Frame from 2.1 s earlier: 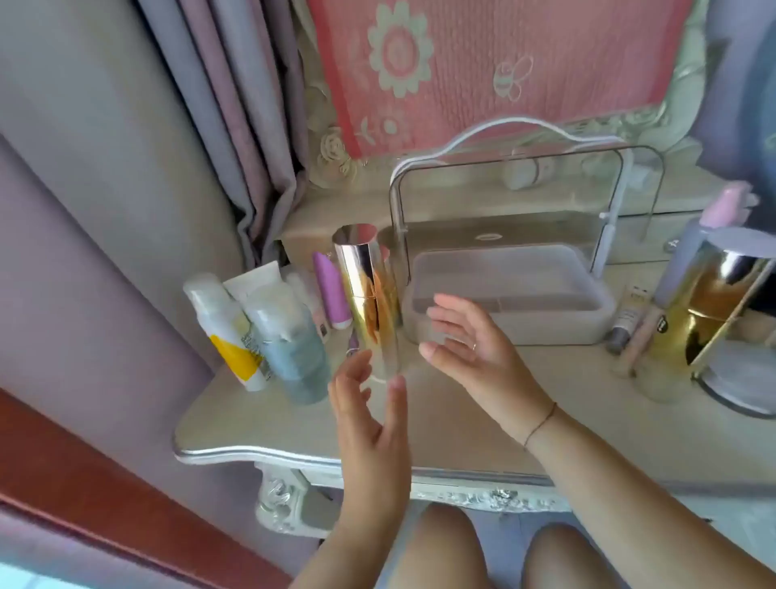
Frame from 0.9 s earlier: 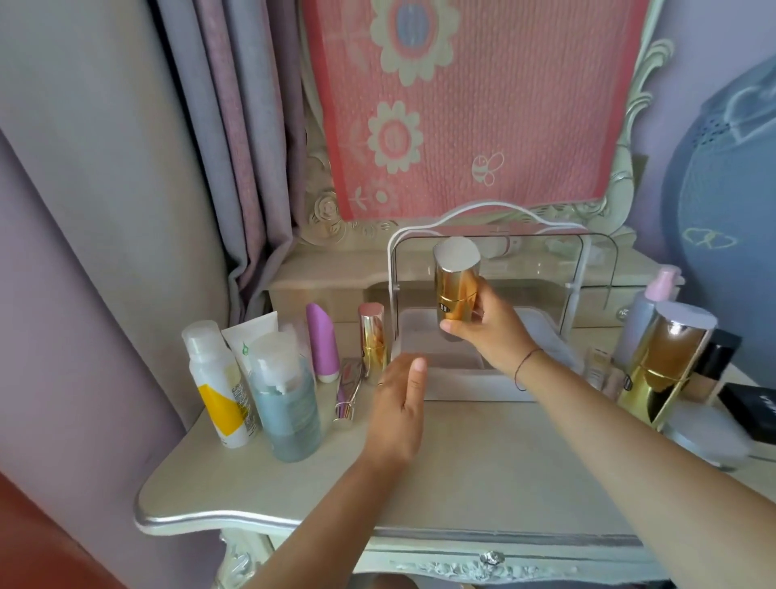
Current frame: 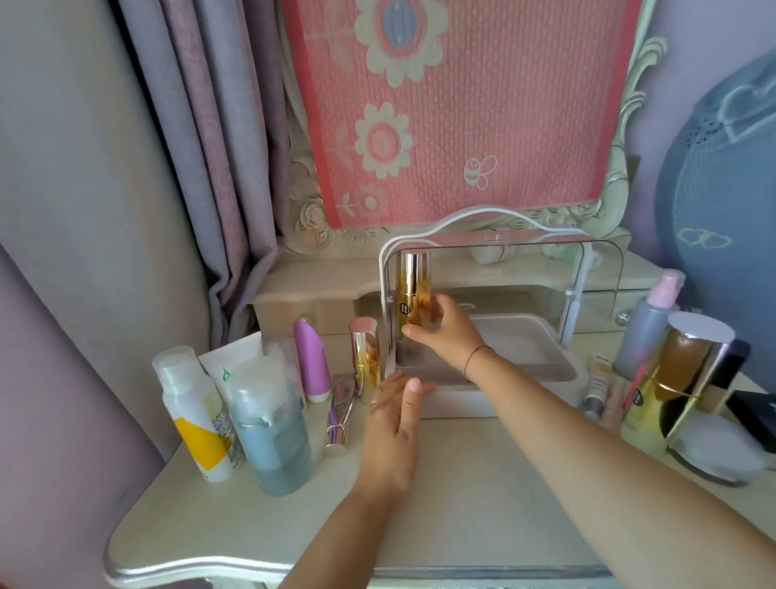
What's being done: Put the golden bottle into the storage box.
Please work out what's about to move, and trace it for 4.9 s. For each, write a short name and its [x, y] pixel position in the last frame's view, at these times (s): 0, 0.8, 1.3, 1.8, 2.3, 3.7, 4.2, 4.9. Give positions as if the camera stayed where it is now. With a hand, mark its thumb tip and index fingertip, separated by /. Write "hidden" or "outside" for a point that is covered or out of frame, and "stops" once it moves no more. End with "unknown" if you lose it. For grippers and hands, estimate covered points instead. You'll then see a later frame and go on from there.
wide gold bottle: [673, 383] [671, 389] [505, 304] [454, 303] [442, 304] [444, 288] stops
small gold bottle: [365, 355] [365, 355] [365, 355] [365, 355] [365, 355] [379, 356] [380, 359] [447, 322]
left hand: [413, 381]/[439, 385] [415, 386]/[439, 389] [415, 384]/[439, 391] [412, 383]/[438, 386] [412, 382]/[439, 388] [388, 388]/[419, 384] [397, 394]/[415, 382] [401, 397]/[406, 379]
right hand: [401, 327]/[421, 299] [628, 412]/[651, 395] [485, 347]/[496, 303] [440, 326]/[448, 301] [432, 325]/[442, 309] [375, 368]/[373, 335] [373, 369]/[375, 332] [441, 316]/[446, 310]

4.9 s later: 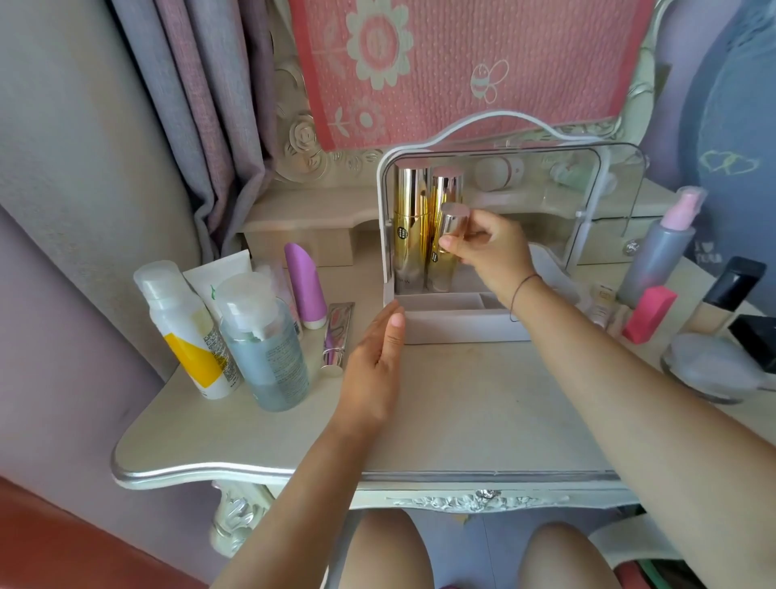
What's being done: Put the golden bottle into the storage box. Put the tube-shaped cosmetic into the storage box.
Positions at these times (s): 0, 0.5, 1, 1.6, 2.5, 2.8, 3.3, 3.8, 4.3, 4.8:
small silver tube: [336, 336] [336, 336] [338, 313] [370, 355] [418, 233] [398, 252] stops
left hand: [397, 317]/[402, 303] [398, 313]/[402, 301] [373, 338]/[365, 311] [361, 379]/[368, 367] [404, 317]/[396, 302] [404, 319]/[390, 298] [400, 317]/[392, 299] [402, 318]/[407, 307] [400, 317]/[405, 304] [400, 317]/[392, 300]
right hand: [440, 239]/[445, 232] [431, 261]/[443, 247] [479, 266]/[486, 256] [444, 346]/[444, 344] [416, 247]/[417, 256] [401, 259]/[403, 266] [466, 276]/[467, 277] [585, 339]/[588, 338] [563, 347]/[582, 314] [553, 354]/[574, 323]

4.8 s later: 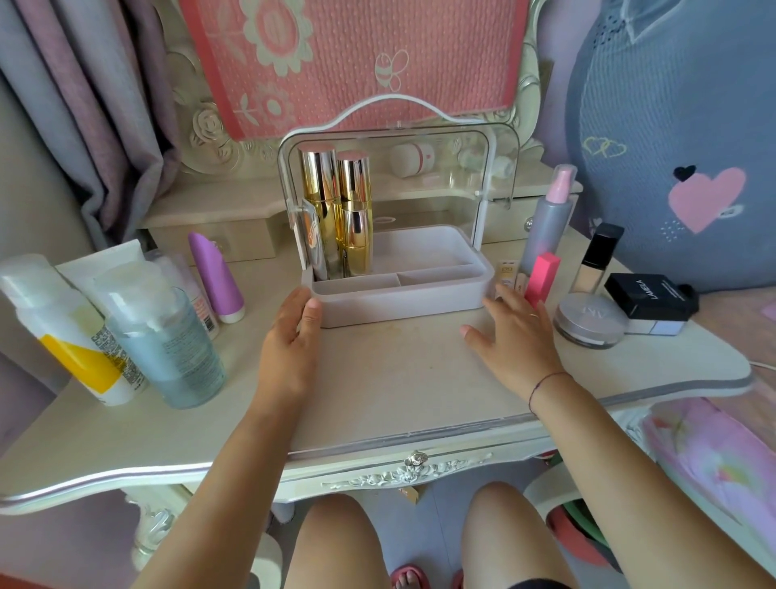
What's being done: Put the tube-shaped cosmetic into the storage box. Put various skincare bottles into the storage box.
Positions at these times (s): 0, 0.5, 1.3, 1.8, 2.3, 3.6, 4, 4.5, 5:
BB cream tube: [504, 277] [497, 312] [490, 328] [358, 229] [331, 234] stops
clear blue liquid bottle: [164, 336] [164, 336] [164, 336] [164, 336] [164, 336] [164, 336] [162, 337] [425, 220] [434, 221]
left hand: [314, 299]/[308, 285] [312, 299]/[311, 284] [315, 300]/[310, 286] [315, 301]/[321, 295] [317, 303]/[314, 284] [246, 409]/[265, 390] [151, 442]/[205, 423] [310, 304]/[320, 284] [329, 297]/[342, 284]
right hand: [464, 323]/[482, 293] [452, 373]/[467, 338] [479, 362]/[479, 345] [341, 240]/[351, 230] [345, 247]/[345, 244] [137, 337]/[165, 283] [135, 370]/[157, 306] [395, 239]/[425, 196] [414, 227]/[446, 208]

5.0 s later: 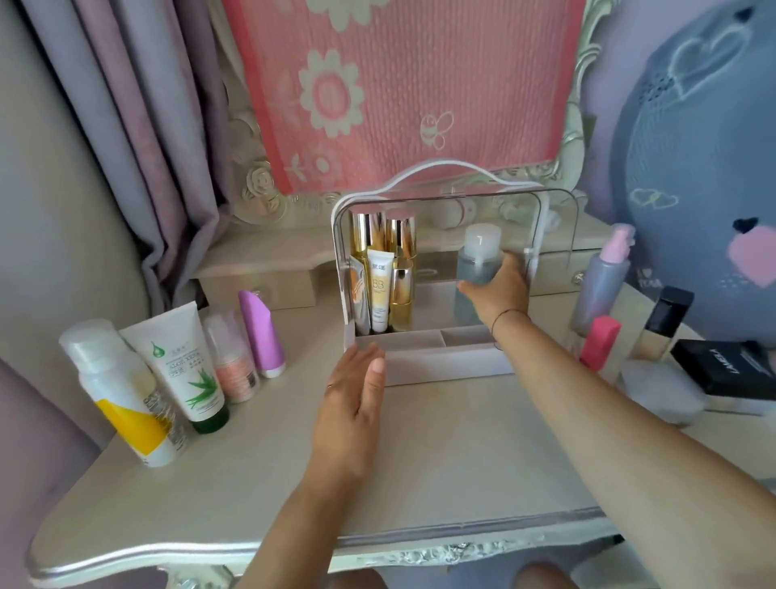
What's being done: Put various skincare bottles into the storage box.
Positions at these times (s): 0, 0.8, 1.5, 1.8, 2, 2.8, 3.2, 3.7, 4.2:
white and yellow spray can: [126, 396] [126, 396] [107, 401] [137, 458] [245, 423] [432, 267] [433, 250] stops
left hand: [377, 362]/[387, 344] [377, 357]/[400, 348] [166, 417]/[156, 416] [219, 472]/[211, 449] [316, 445]/[309, 416] [367, 359]/[375, 346] stops
right hand: [458, 281]/[490, 262] [463, 297]/[458, 278] [203, 422]/[205, 405] [201, 456]/[199, 425] [300, 428]/[286, 399] [426, 280]/[432, 270] [432, 288]/[442, 277] [600, 237]/[629, 215] [571, 264]/[591, 257]

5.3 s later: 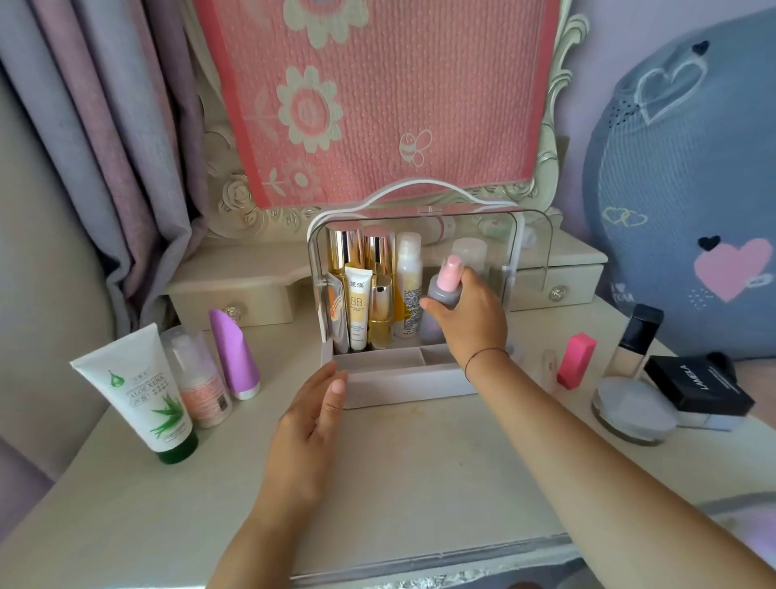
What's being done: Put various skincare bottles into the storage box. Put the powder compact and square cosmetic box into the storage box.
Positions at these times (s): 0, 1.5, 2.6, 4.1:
lavender bottle with pink pump: [440, 301] [406, 299] stops
white aloe tube with green cap: [143, 395] [142, 395] [449, 288] [449, 279]
left hand: [338, 382]/[342, 362] [163, 404]/[146, 397] [373, 396]/[369, 370] [369, 396]/[366, 367]
right hand: [422, 298]/[449, 279] [256, 416]/[271, 399] [429, 316]/[447, 305] [528, 366]/[527, 367]

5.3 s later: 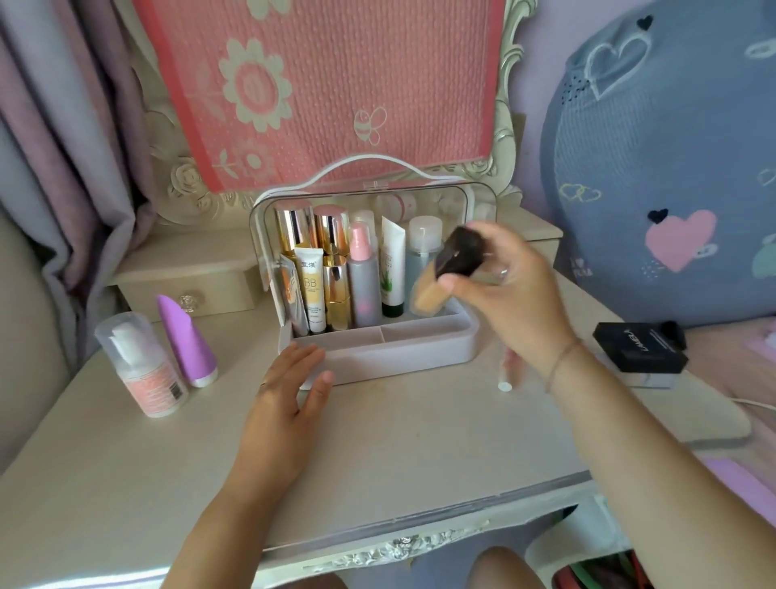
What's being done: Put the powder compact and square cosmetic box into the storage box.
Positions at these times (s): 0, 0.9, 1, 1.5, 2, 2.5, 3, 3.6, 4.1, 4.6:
foundation bottle with black cap: [445, 271] [392, 289] [393, 283] stops
round powder compact: [583, 374] [583, 374] [583, 374] [574, 372] [547, 395] [508, 388] [451, 289] [433, 286] [435, 295] [431, 304]
left hand: [326, 372]/[325, 348] [326, 371]/[323, 345] [325, 372]/[324, 347] [326, 372]/[324, 350] [325, 373]/[325, 353] [444, 394]/[440, 357] [459, 298]/[420, 267] [455, 288]/[416, 264] [450, 286]/[426, 274] [402, 306]/[392, 290]
right hand: [444, 282]/[454, 236] [389, 304]/[399, 295] [407, 304]/[417, 285] [554, 383]/[571, 355] [530, 400]/[552, 362] [506, 413]/[519, 349] [465, 303]/[476, 258] [449, 297]/[454, 260] [444, 305]/[452, 273] [447, 309]/[454, 276]

